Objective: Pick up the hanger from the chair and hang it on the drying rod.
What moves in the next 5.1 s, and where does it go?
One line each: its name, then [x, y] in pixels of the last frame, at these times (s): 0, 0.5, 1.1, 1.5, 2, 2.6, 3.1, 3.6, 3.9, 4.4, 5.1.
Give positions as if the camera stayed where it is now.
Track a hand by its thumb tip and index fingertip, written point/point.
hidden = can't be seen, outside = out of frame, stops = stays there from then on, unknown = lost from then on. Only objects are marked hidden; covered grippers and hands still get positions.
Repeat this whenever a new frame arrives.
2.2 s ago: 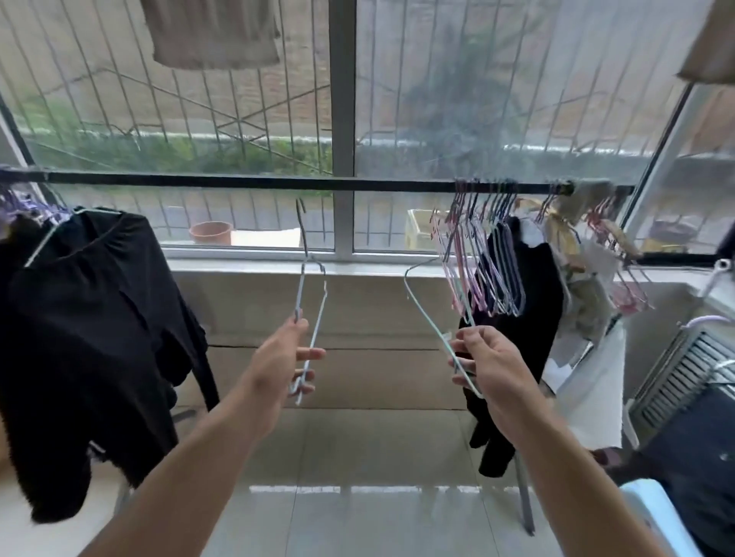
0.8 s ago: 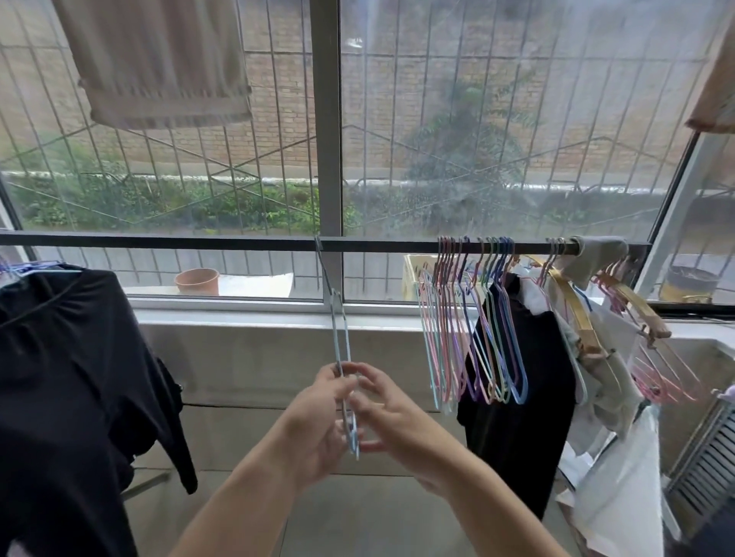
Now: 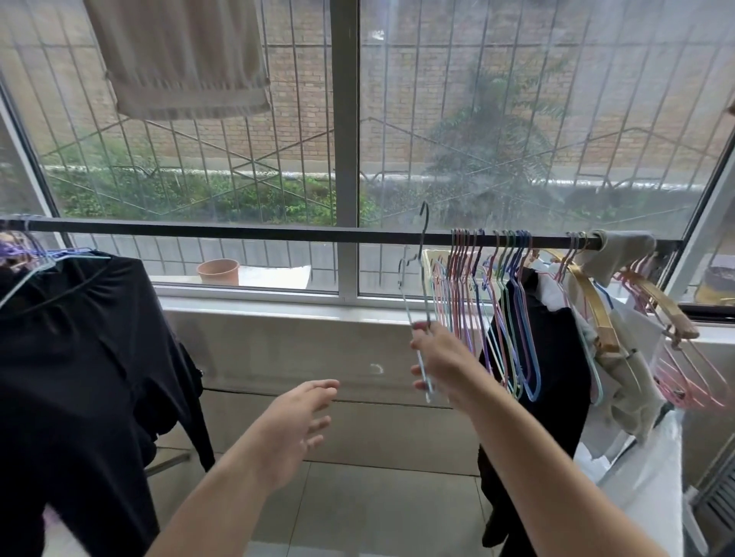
pale blue hanger: [419, 304] [439, 309] [435, 317] stops
left hand: [332, 390]/[344, 384] [313, 400]/[325, 394] [243, 485]/[258, 477] outside unknown
right hand: [417, 332]/[409, 331] [437, 325]/[437, 340] [352, 407]/[337, 398] outside unknown

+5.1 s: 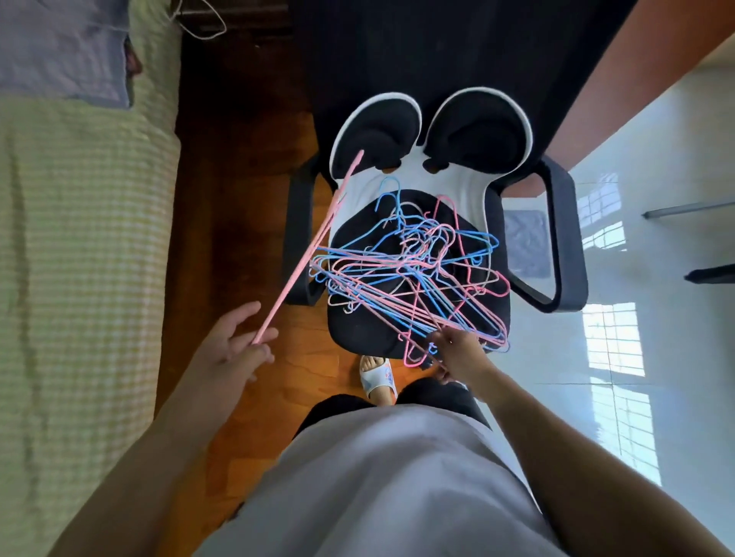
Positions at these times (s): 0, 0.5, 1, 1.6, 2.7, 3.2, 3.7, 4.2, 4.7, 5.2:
light pink hanger: [312, 250] [381, 218] [679, 239] outside hidden hidden hidden hidden hidden hidden
light pink hanger: [413, 293] [488, 289] outside outside hidden hidden hidden hidden hidden hidden
left hand: [263, 344]/[262, 300] [329, 294]/[336, 266] [640, 360]/[641, 303] outside unknown
right hand: [434, 335]/[428, 345] [550, 342]/[534, 357] outside outside unknown

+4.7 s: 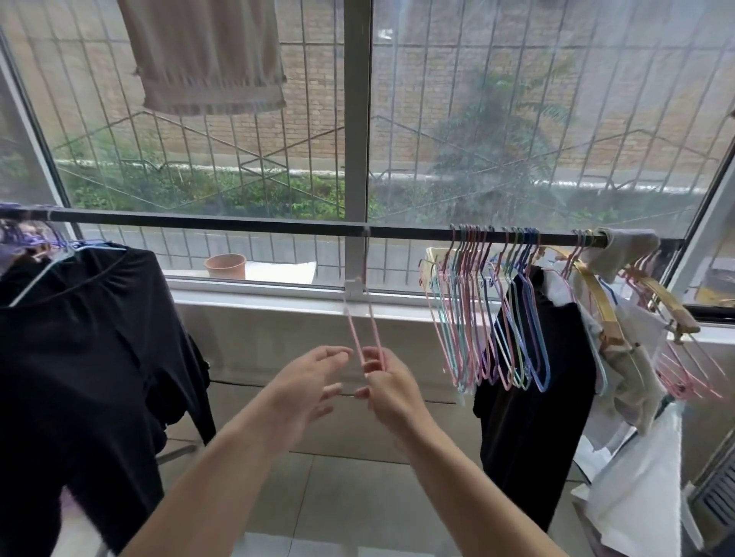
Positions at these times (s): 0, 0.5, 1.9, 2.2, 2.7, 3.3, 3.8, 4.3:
light pink hanger: [366, 327] [428, 305] hidden hidden hidden hidden hidden hidden
left hand: [344, 356]/[359, 356] [308, 364]/[318, 359] unknown
right hand: [373, 371]/[357, 358] [428, 315]/[419, 336] outside unknown

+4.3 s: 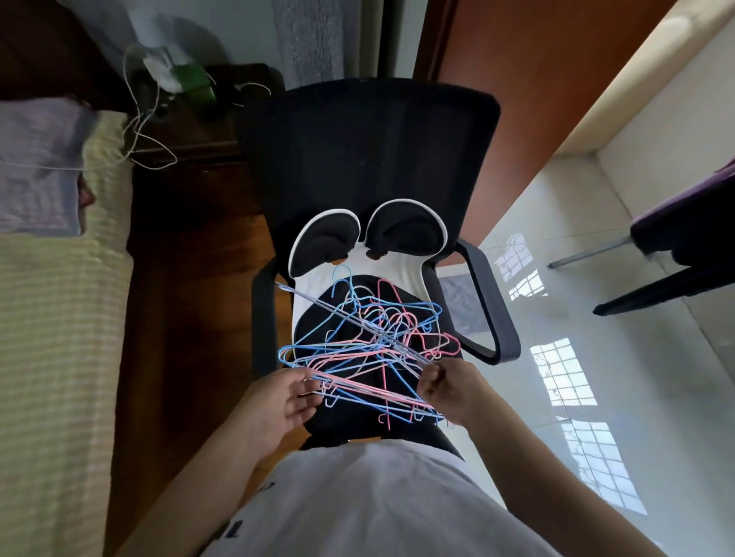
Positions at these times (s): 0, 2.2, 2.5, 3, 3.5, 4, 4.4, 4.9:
lavender blue hanger: [362, 324] [363, 344] [367, 376] [336, 383] [338, 380] [461, 361] outside hidden
light pink hanger: hidden [400, 354] [400, 354] [392, 360] [399, 361] [571, 397] outside hidden
left hand: [308, 373]/[316, 375] [341, 460]/[332, 413] [375, 490]/[358, 452] [341, 490]/[321, 462] [337, 482]/[326, 452] [402, 434]/[381, 394] [696, 430]/outside outside
right hand: [433, 376]/[431, 364] [513, 409]/[501, 416] [474, 383]/[478, 384] [469, 388]/[470, 391] [453, 387]/[453, 395] [595, 486]/[608, 463] outside unknown

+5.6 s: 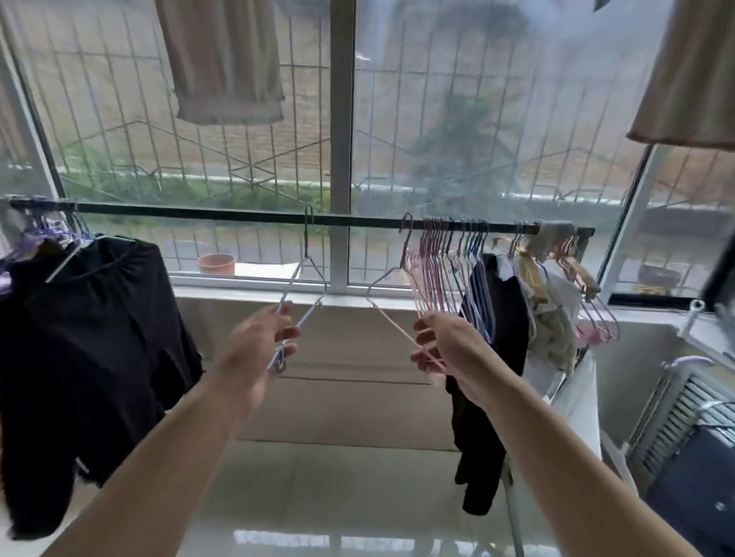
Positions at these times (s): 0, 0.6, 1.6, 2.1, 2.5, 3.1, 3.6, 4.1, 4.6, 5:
lavender blue hanger: [299, 293] [293, 252] [332, 283] [361, 303] [358, 303] [402, 268] [414, 274] [400, 272] [412, 279] [414, 288]
light pink hanger: [408, 304] [385, 246] [401, 269] stops
left hand: [287, 318]/[299, 310] [273, 264]/[284, 257] [318, 288]/[324, 283] [346, 323]/[343, 320] [353, 319]/[358, 325] [313, 321]/[321, 324] [314, 319]/[324, 322] [311, 319]/[320, 321] [303, 311]/[311, 313] [317, 311]/[326, 313]
right hand: [428, 320]/[415, 336] [399, 270]/[388, 282] [363, 274]/[357, 282] [326, 336]/[319, 316] [349, 322]/[337, 322] [385, 282]/[382, 283] [391, 277]/[387, 277] [385, 276]/[376, 279] [395, 291]/[397, 292] [407, 290]/[414, 283]

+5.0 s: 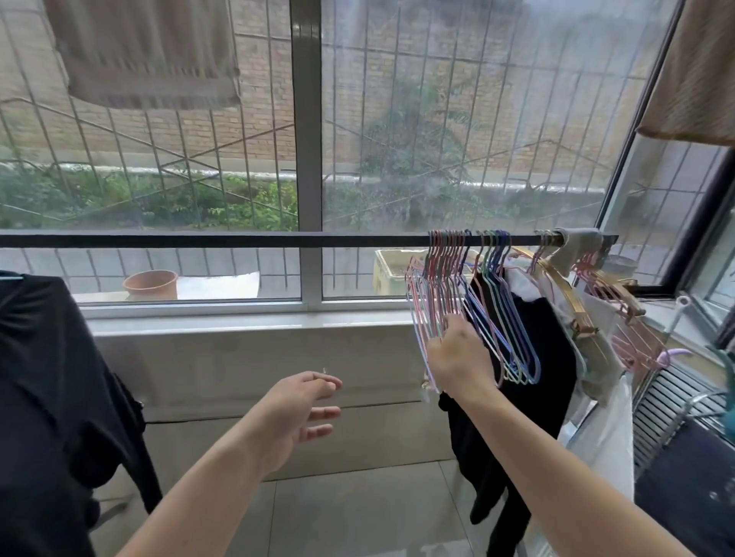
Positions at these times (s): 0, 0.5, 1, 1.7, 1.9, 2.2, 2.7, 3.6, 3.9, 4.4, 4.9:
left hand: [328, 389]/[340, 390] [273, 481]/[285, 474] unknown
right hand: [440, 339]/[444, 325] [332, 415]/[321, 415] outside unknown

